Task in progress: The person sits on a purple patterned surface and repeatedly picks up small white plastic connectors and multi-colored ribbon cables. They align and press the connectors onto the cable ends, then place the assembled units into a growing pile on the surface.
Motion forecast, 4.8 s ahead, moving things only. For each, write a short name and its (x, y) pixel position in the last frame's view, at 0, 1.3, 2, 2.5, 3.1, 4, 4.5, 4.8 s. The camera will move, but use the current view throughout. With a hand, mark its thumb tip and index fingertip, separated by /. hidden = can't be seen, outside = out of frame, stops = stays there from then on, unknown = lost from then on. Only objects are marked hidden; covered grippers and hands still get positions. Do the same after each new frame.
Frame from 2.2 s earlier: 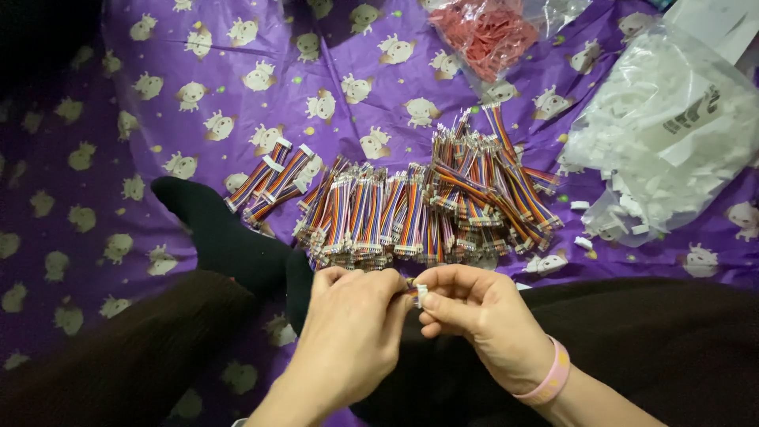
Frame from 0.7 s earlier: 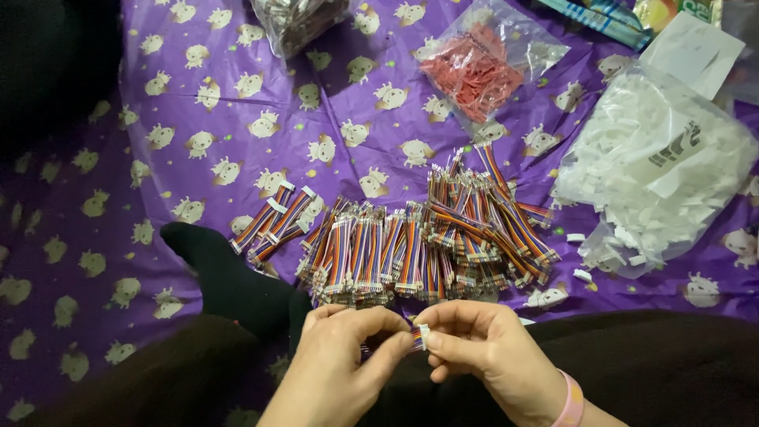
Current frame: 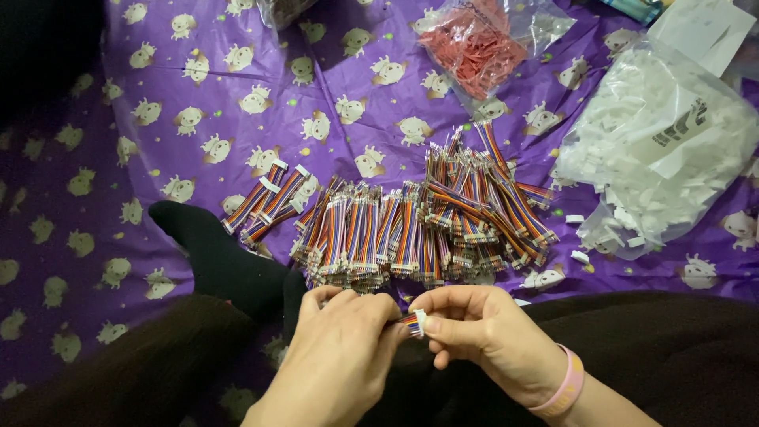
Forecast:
multi-colored ribbon cable: (408, 323) (295, 206) (287, 212) stops
small white connector: (420, 321) (305, 169) (298, 175) stops
clear bag of white connectors: (656, 142) (656, 142) (668, 113) (673, 106) (665, 129) (691, 133) (684, 177) (753, 124)
left hand: (407, 328)/(390, 337) (268, 220)/(272, 214) (275, 226)/(279, 223) (277, 228)/(282, 224) (277, 231)/(282, 228) (624, 152)/(598, 129) (659, 158)/(634, 155) (714, 125)/(732, 110)
right hand: (423, 327)/(412, 316) (582, 226)/(570, 211) (636, 188)/(631, 210) (600, 179)/(632, 98) (603, 191)/(601, 179) (613, 231)/(593, 209) (721, 173)/outside outside

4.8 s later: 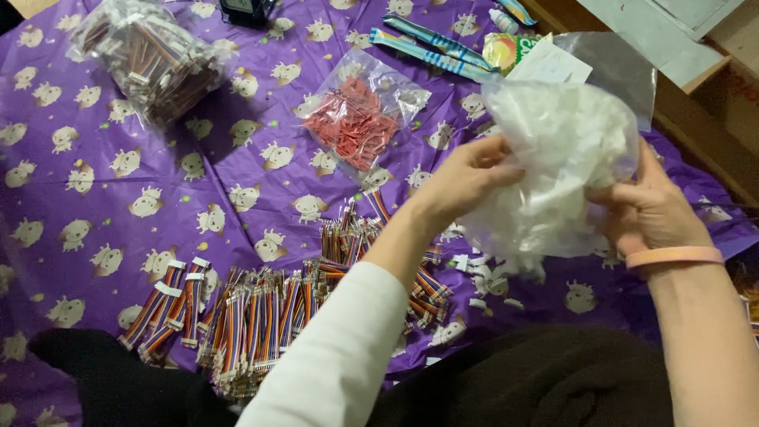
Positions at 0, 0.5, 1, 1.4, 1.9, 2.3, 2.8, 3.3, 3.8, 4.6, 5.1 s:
clear bag of white connectors: (555, 166) (530, 152) (510, 158) stops
handful of white connectors: hidden hidden hidden hidden (551, 215) outside outside outside outside (319, 422) outside
multi-colored ribbon cable: hidden hidden hidden hidden hidden outside (247, 425) outside outside outside outside
left hand: (520, 175)/(534, 158) (478, 130)/(469, 114) (297, 316)/(312, 290) (208, 375)/(217, 363) (194, 386)/(195, 372) outside outside outside outside outside outside
right hand: (589, 198)/(605, 116) (583, 179)/(647, 145) (477, 294)/(469, 253) (488, 259)/(473, 237) (542, 188)/(532, 190) (266, 415)/outside outside outside outside (300, 406)/(284, 400) outside

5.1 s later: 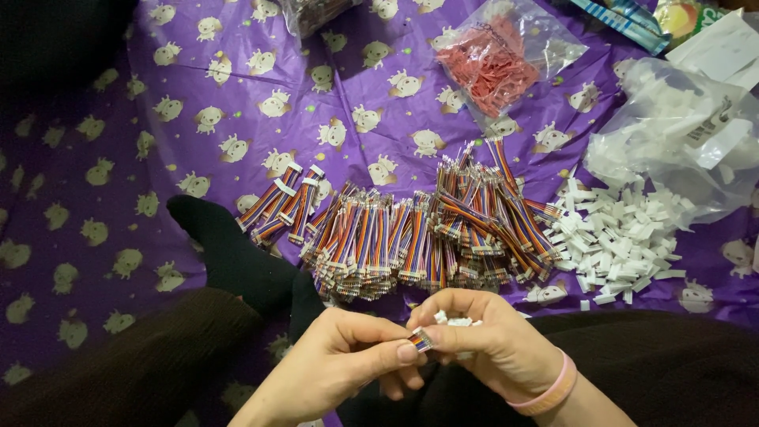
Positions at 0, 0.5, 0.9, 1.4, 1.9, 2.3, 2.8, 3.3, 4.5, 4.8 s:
multi-colored ribbon cable: (419, 340) (427, 352) (406, 344) (408, 343) (400, 343) (400, 335) (399, 337) (404, 328) (402, 324) (325, 246)
small white connector: hidden (416, 336) (423, 334) (420, 339) (411, 341) (410, 336) (415, 333) (416, 324) (412, 323) (338, 236)
left hand: (415, 354)/(432, 358) (427, 363)/(438, 375) (405, 357)/(399, 382) (409, 355)/(400, 379) (403, 350)/(386, 378) (403, 351)/(387, 380) (393, 325)/(392, 358) (402, 339)/(377, 379) (404, 331)/(384, 370) (338, 242)/(310, 276)
right hand: (421, 335)/(417, 327) (420, 335)/(406, 332) (430, 342)/(411, 328) (425, 338)/(410, 331) (413, 340)/(406, 334) (409, 341)/(405, 331) (415, 332)/(410, 329) (417, 325)/(413, 320) (412, 326)/(409, 318) (426, 300)/(417, 296)

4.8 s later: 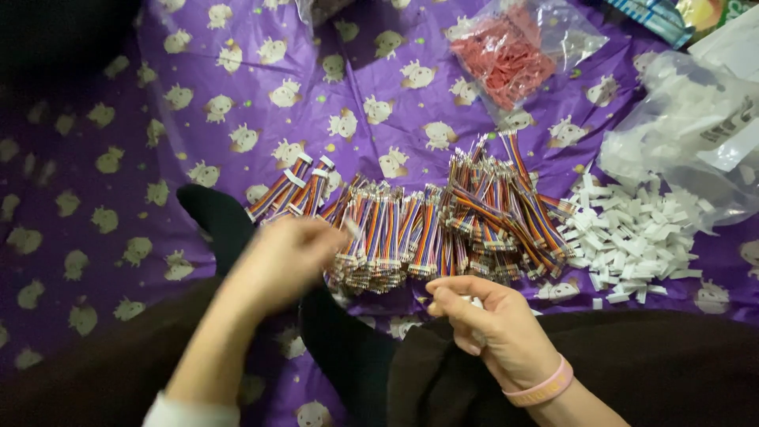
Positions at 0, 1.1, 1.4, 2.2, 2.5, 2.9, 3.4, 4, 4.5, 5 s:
handful of white connectors: (472, 304) hidden hidden hidden hidden hidden (446, 311) hidden hidden (470, 287)
multi-colored ribbon cable: (338, 237) (269, 174) stops
small white connector: (351, 228) (277, 147) stops
multi-colored ribbon cable: hidden hidden hidden (378, 233) (427, 246) (427, 244) (406, 268) (408, 298) (439, 277) (432, 273)
left hand: (351, 234)/(322, 266) (357, 249)/(345, 259) (357, 248)/(347, 258) (370, 244)/(364, 259) (413, 259)/(408, 262) (432, 270)/(428, 241) (416, 245)/(432, 265) (427, 280)/(446, 283) (449, 285)/(449, 302) (432, 280)/(444, 289)
right hand: (438, 293)/(428, 289) (423, 295)/(407, 304) (418, 298)/(402, 305) (419, 299)/(401, 301) (417, 296)/(415, 313) (425, 290)/(430, 314) (405, 300)/(404, 311) (447, 269)/(428, 281) (448, 260)/(447, 272) (467, 260)/(440, 242)

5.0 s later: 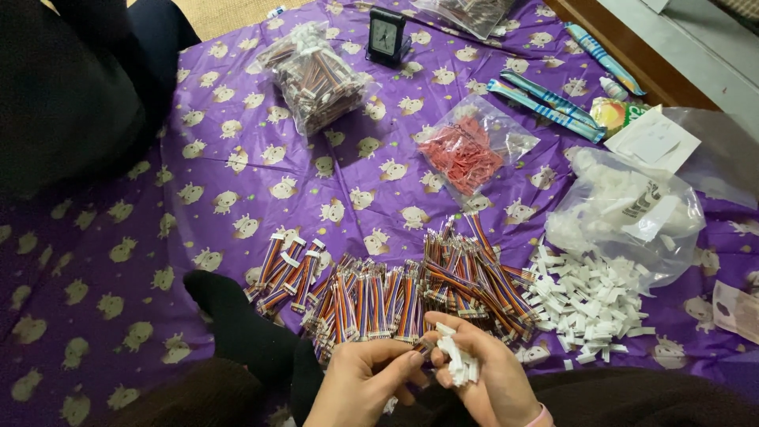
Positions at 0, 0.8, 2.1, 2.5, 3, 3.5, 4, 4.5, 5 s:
handful of white connectors: (459, 359) (459, 389) (458, 363) (456, 363) (456, 361) (455, 365) (453, 368) (469, 379) (460, 372)
multi-colored ribbon cable: (421, 348) (422, 372) (404, 368) (405, 361) (407, 359) (407, 362) (407, 362) (285, 272) (270, 253)
small white connector: hidden (422, 361) (421, 369) (418, 364) (418, 360) (417, 366) (417, 364) (342, 293) (271, 228)
left hand: (421, 354)/(433, 363) (427, 381)/(433, 395) (410, 385)/(394, 402) (410, 371)/(393, 401) (408, 363)/(393, 395) (410, 370)/(388, 403) (407, 367)/(389, 396) (285, 275)/(288, 265) (348, 316)/(335, 334)
right hand: (453, 333)/(428, 316) (422, 364)/(414, 367) (424, 370)/(414, 361) (419, 365)/(415, 358) (421, 362)/(415, 354) (418, 365)/(413, 360) (419, 368)/(412, 357) (439, 332)/(424, 344) (430, 341)/(414, 345)

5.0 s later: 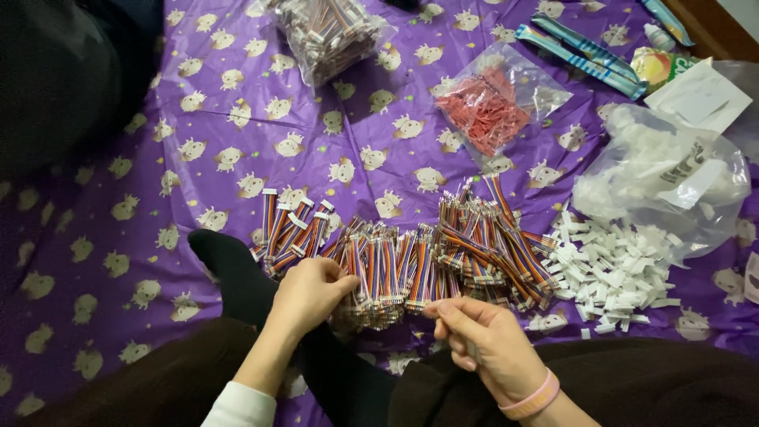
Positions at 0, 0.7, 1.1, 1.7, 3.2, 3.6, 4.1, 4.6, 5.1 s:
handful of white connectors: (470, 339) (458, 329) (460, 332) hidden hidden hidden hidden (485, 351) (472, 332)
multi-colored ribbon cable: hidden (411, 283) (404, 289) (398, 333) (440, 314) (440, 312) (438, 312) (434, 308) (427, 305)
left hand: (354, 280)/(341, 298) (435, 313)/(444, 309) (430, 313)/(443, 301) (411, 297)/(428, 290) (441, 321)/(448, 336) (441, 316)/(452, 333) (440, 319)/(450, 332) (434, 314)/(445, 326) (428, 314)/(440, 321)
right hand: (439, 307)/(422, 312) (429, 326)/(416, 314) (425, 330)/(425, 338) (441, 311)/(419, 313) (441, 296)/(431, 309) (443, 296)/(431, 303) (440, 295)/(427, 304) (438, 296)/(461, 332) (450, 289)/(420, 290)

